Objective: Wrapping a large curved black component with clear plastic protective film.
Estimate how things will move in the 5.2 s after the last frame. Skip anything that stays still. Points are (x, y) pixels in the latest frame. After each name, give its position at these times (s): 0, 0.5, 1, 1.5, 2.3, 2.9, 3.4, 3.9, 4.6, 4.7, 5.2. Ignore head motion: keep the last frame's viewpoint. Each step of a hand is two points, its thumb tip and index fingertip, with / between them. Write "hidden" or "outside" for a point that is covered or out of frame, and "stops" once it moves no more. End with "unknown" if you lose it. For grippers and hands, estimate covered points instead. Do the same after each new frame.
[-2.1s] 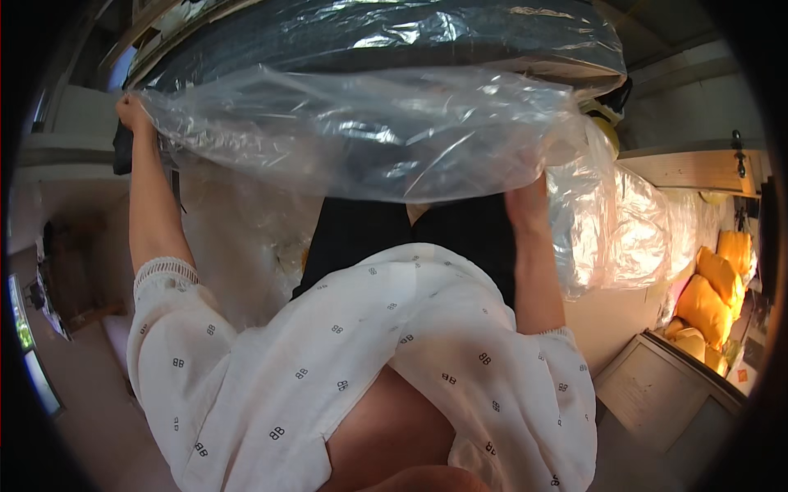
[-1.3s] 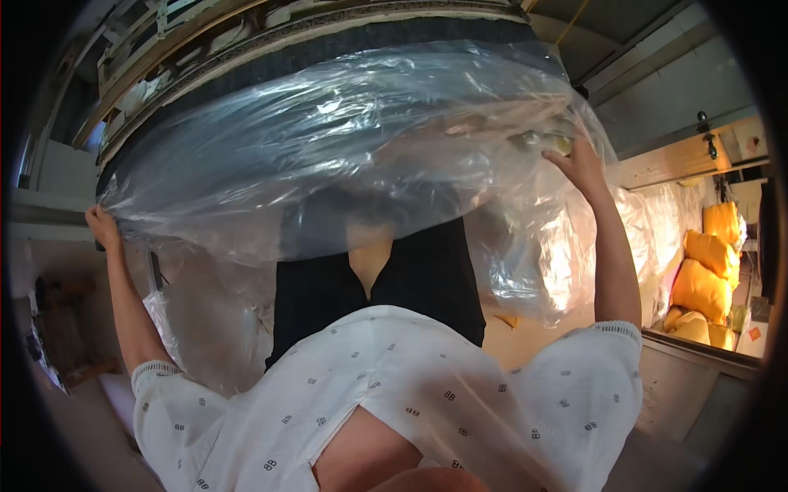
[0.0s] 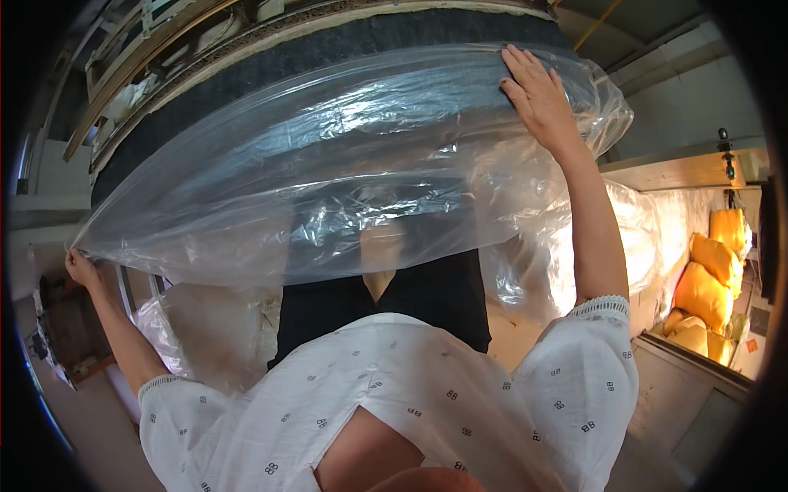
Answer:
clear plastic film sheet: (357, 166) (342, 167) (287, 138) (297, 141) (289, 134) (361, 148) (349, 166) (348, 182) (306, 117) (309, 120) (318, 117)
left hand: (71, 248)/(71, 249) (78, 273)/(78, 268) (106, 156)/(108, 157) (105, 144)/(107, 146) (93, 169)/(95, 171) (249, 115)/(238, 102) (123, 227)/(116, 222) (169, 284)/(167, 279) (131, 111)/(131, 110) (136, 105)/(136, 109) (130, 120)/(130, 128)
right hand: (510, 82)/(513, 53) (532, 28)/(528, 28) (555, 14)/(559, 15) (547, 4)/(558, 12) (540, 1)/(551, 13) (497, 72)/(508, 46) (513, 77)/(517, 57) (520, 36)/(518, 32) outside outside outside/(537, 6)

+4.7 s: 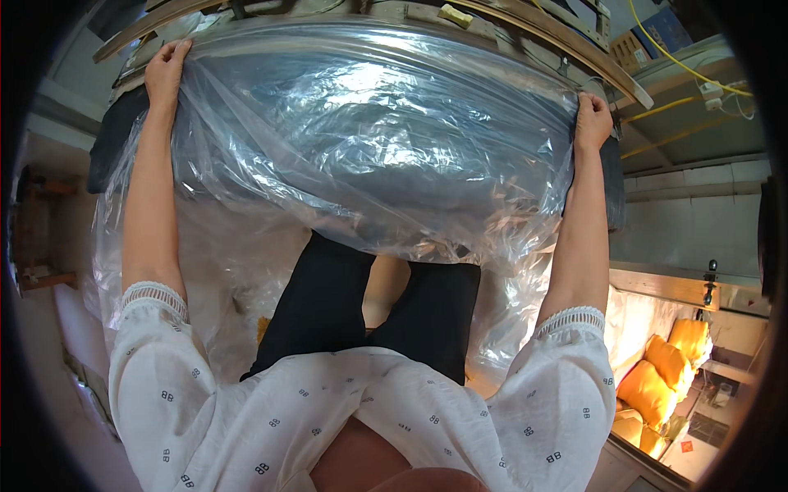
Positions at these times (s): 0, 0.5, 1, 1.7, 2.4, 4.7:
clear plastic film sheet: (369, 141) (380, 147) (340, 145) (365, 201) (336, 219) (196, 356)
left hand: (189, 41)/(186, 45) (175, 54)/(170, 63) (111, 98)/(118, 91) (295, 191)/(271, 185) (263, 196)/(241, 181) (100, 402)/(91, 397)
right hand: (581, 93)/(584, 96) (600, 100)/(603, 111) (586, 120)/(588, 115) (433, 290)/(456, 231) (425, 282)/(440, 232) (486, 130)/(487, 108)

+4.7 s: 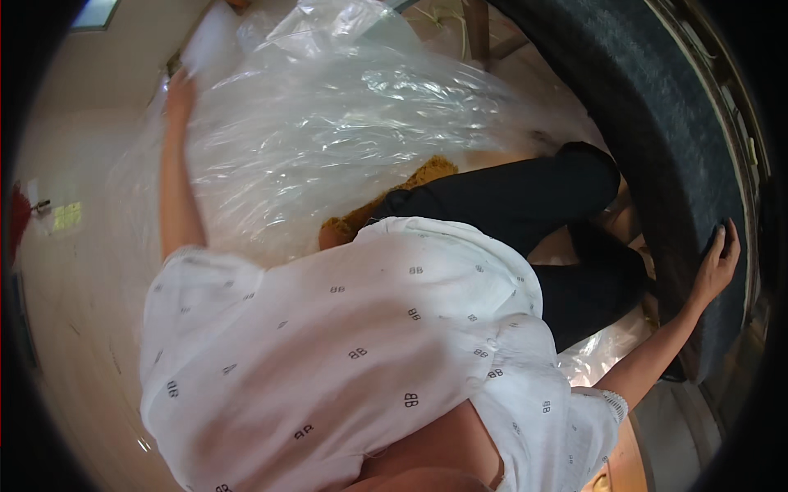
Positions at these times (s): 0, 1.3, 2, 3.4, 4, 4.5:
clear plastic film sheet: (332, 129) (368, 77) hidden hidden hidden hidden
clear plastic film sheet: hidden (585, 345) (591, 347) (642, 253) (629, 178) (616, 148)
left hand: (187, 88)/(181, 77) (341, 95)/(334, 97) (703, 110)/(687, 107) unknown
right hand: (721, 224)/(728, 213) (646, 380)/(647, 375) (586, 353)/(578, 361) (718, 298)/(728, 298) (717, 357)/(718, 359) (725, 334)/(729, 331)

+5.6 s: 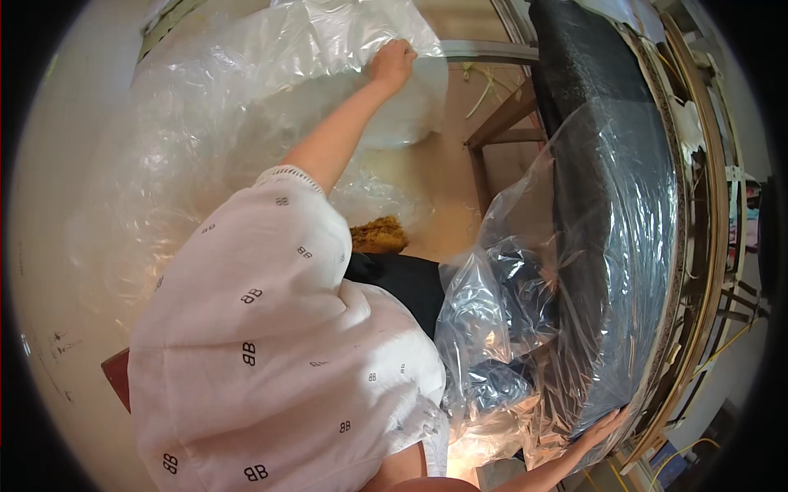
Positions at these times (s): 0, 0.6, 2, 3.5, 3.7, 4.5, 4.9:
clear plastic film sheet: (554, 289) (573, 330) stops
clear plastic film sheet: (320, 68) (274, 81) (558, 433) (592, 365) (575, 327) (568, 295) (568, 291)
left hand: (410, 54)/(396, 48) (415, 98)/(422, 101) (643, 419)/(647, 409) (692, 112)/(695, 111) (614, 128)/(610, 117) (646, 153)/(637, 140) (636, 131)/(631, 123)
right hand: (619, 407)/(632, 402) (637, 275)/(627, 252) outside (578, 465)/(571, 464) (571, 450)/(561, 458) (568, 455)/(559, 462) (567, 457)/(561, 461)

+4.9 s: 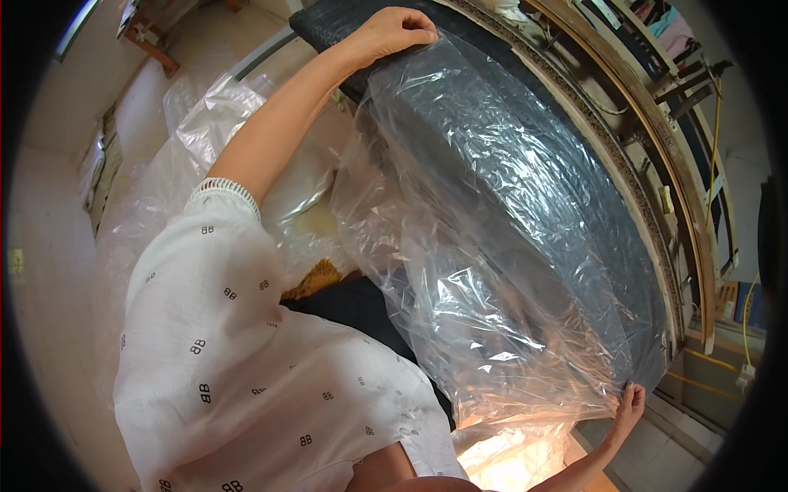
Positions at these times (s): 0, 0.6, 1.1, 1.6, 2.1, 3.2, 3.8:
clear plastic film sheet: (505, 252) (505, 248) (498, 261) (492, 287) (488, 281) (505, 262) (514, 260)
clear plastic film sheet: (480, 228) (480, 229) (474, 240) (500, 281) (510, 268) (520, 245) (530, 246)
left hand: (437, 42)/(433, 41) (439, 24)/(433, 19) (430, 21)/(424, 16) outside outside outside outside
right hand: (632, 385)/(627, 392) (603, 426)/(605, 422) (593, 430)/(591, 426) (585, 422)/(583, 420) (657, 325)/(658, 325) (679, 322)/(678, 321) (682, 324)/(680, 335)

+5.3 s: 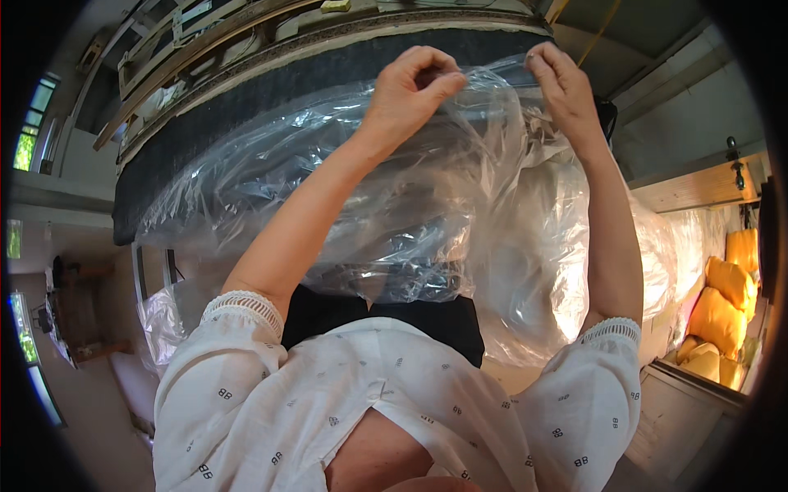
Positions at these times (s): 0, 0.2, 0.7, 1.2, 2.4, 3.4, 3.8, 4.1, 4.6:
clear plastic film sheet: (357, 203) (336, 211) (386, 317) (426, 275) (316, 208) (309, 247) (371, 225) (362, 206) (360, 210)
clear plastic film sheet: (412, 184) (405, 192) (381, 296) (424, 310) (305, 240) (326, 239) (401, 214) (392, 202) (383, 207)
left hand: (460, 81)/(454, 78) (395, 95)/(389, 91) unknown
right hand: (528, 67)/(528, 65) (504, 83)/(505, 80) (553, 162)/(553, 147) (637, 339)/(640, 337) (547, 26)/(557, 22) (677, 329)/(690, 307) (731, 160)/(750, 149) (569, 213)/(581, 190) (530, 150)/(556, 137)

